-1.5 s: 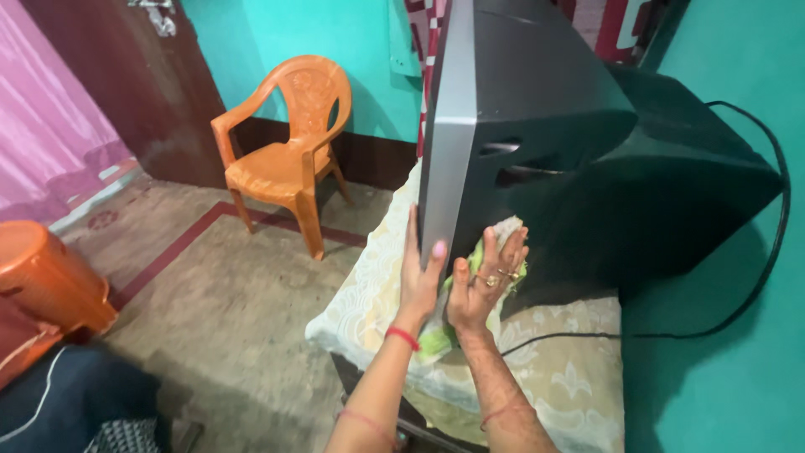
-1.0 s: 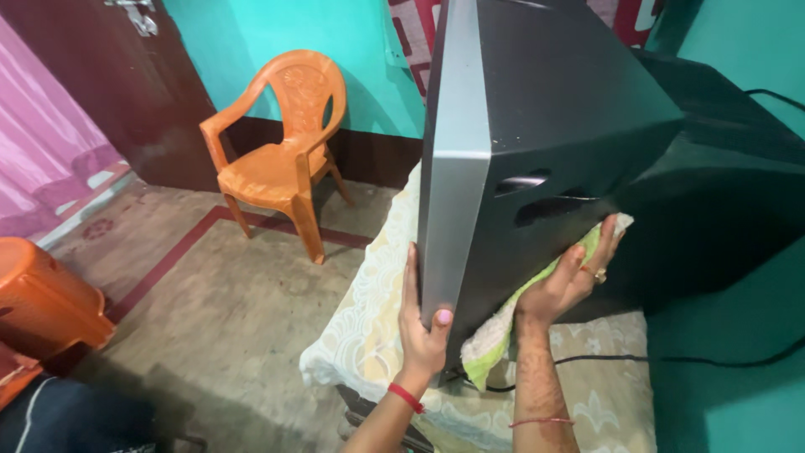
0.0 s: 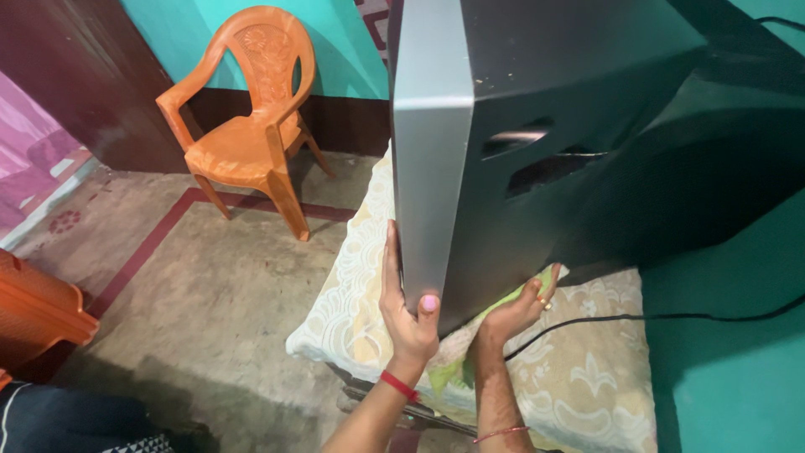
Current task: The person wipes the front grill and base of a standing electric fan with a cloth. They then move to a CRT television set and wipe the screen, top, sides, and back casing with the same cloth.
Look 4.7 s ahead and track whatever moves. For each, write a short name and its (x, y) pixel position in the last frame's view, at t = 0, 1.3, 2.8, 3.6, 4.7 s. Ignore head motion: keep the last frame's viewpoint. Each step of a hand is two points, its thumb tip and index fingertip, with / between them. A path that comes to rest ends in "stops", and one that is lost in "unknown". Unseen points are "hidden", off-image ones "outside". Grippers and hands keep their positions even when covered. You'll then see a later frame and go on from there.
green and white cloth: (478, 325) (479, 330) (701, 137) (650, 129) (723, 142)
left hand: (432, 294)/(389, 229) (420, 271)/(388, 225) (723, 98)/(710, 53) (637, 97)/(628, 56) (687, 142)/(713, 75)
right hand: (537, 282)/(554, 264) (541, 274)/(550, 284) (616, 125)/(632, 115) (634, 83)/(643, 78) (781, 114)/outside

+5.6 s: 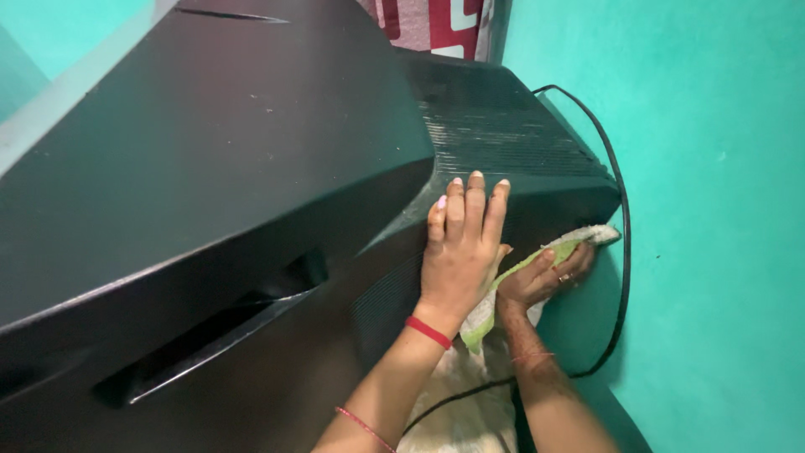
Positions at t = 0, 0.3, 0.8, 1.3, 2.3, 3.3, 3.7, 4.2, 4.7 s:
green and white cloth: (522, 268) (465, 269) (451, 286) (475, 333) (467, 390) (476, 361) (447, 387) (454, 423) (489, 414)
left hand: (505, 245)/(500, 183) (448, 238)/(432, 180) (439, 232)/(420, 174) (413, 308)/(427, 242) (404, 435)/(391, 361) (435, 449)/(377, 356) (430, 443)/(379, 353) outside/(433, 375) (467, 449)/(433, 369)
right hand: (549, 253)/(583, 241) (487, 253)/(515, 236) (476, 272)/(496, 266) (496, 299)/(548, 277) (432, 339)/(441, 310) (465, 298)/(491, 275) (415, 342)/(436, 313) outside/(387, 422) (444, 375)/(472, 351)

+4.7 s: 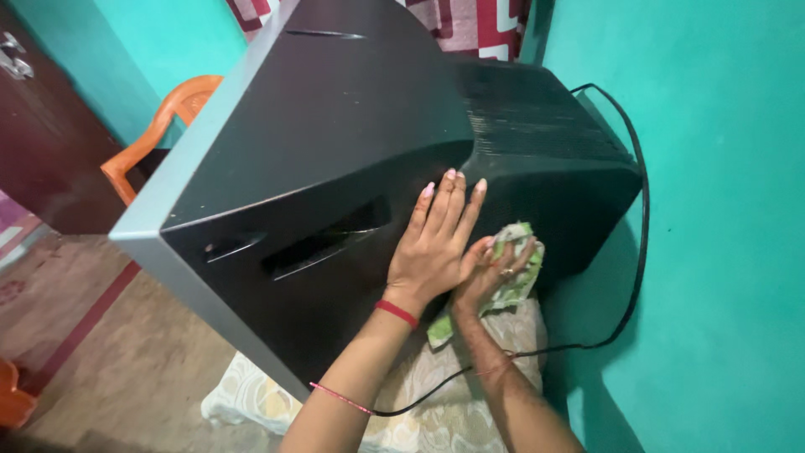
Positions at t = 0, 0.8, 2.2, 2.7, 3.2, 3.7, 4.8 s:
green and white cloth: (513, 279) (451, 315) (467, 305) (462, 292) (466, 298) (539, 332) (576, 402)
black power cord: (633, 306) (633, 306) (633, 306) (633, 306) (633, 306) (633, 306) (801, 292)
left hand: (490, 238)/(478, 182) (460, 253)/(456, 206) (447, 323)/(436, 283) (453, 333)/(439, 295) (475, 348)/(462, 317) (502, 366)/(493, 316) outside/(797, 302)
right hand: (485, 247)/(508, 236) (420, 327)/(434, 300) (486, 292)/(492, 278) (466, 283)/(484, 280) (457, 320)/(451, 300) (571, 309)/(580, 282) (687, 397)/(668, 380)

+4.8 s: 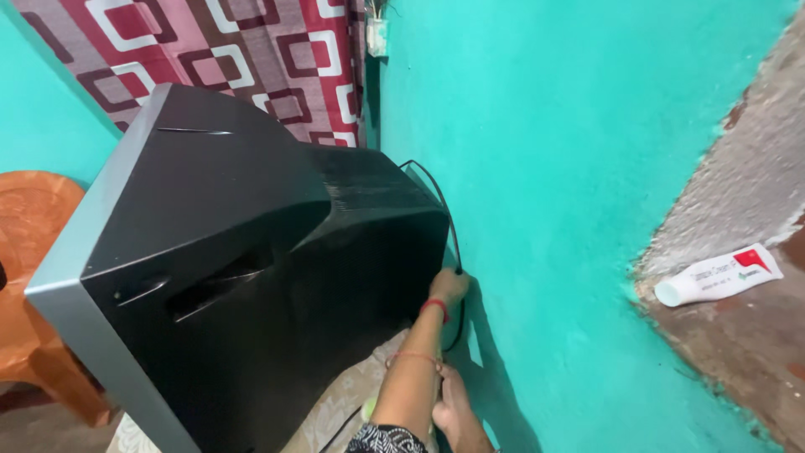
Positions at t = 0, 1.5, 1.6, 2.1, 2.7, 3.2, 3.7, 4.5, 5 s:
green and white cloth: (370, 409) (383, 354) (384, 379) (403, 393) (417, 321) (421, 318) (408, 271) (405, 272) (415, 267)
black power cord: (458, 271) (408, 419) (415, 427) (392, 312) (391, 317) (400, 319) (395, 284) (406, 282) (410, 276)
left hand: (466, 274)/(462, 277) (328, 337)/(341, 340) (358, 292)/(370, 308) (389, 297)/(401, 304) (376, 331)/(381, 324) (376, 340)/(379, 319) (349, 278)/(349, 248) (335, 282)/(339, 249) (328, 291)/(334, 258)
right hand: (431, 364)/(422, 359) (406, 306)/(400, 311) (399, 323)/(398, 333) (420, 329)/(403, 337) (413, 262)/(412, 262) (406, 256)/(414, 265) (403, 215)/(414, 225) (417, 232)/(417, 225) (412, 210)/(412, 206)

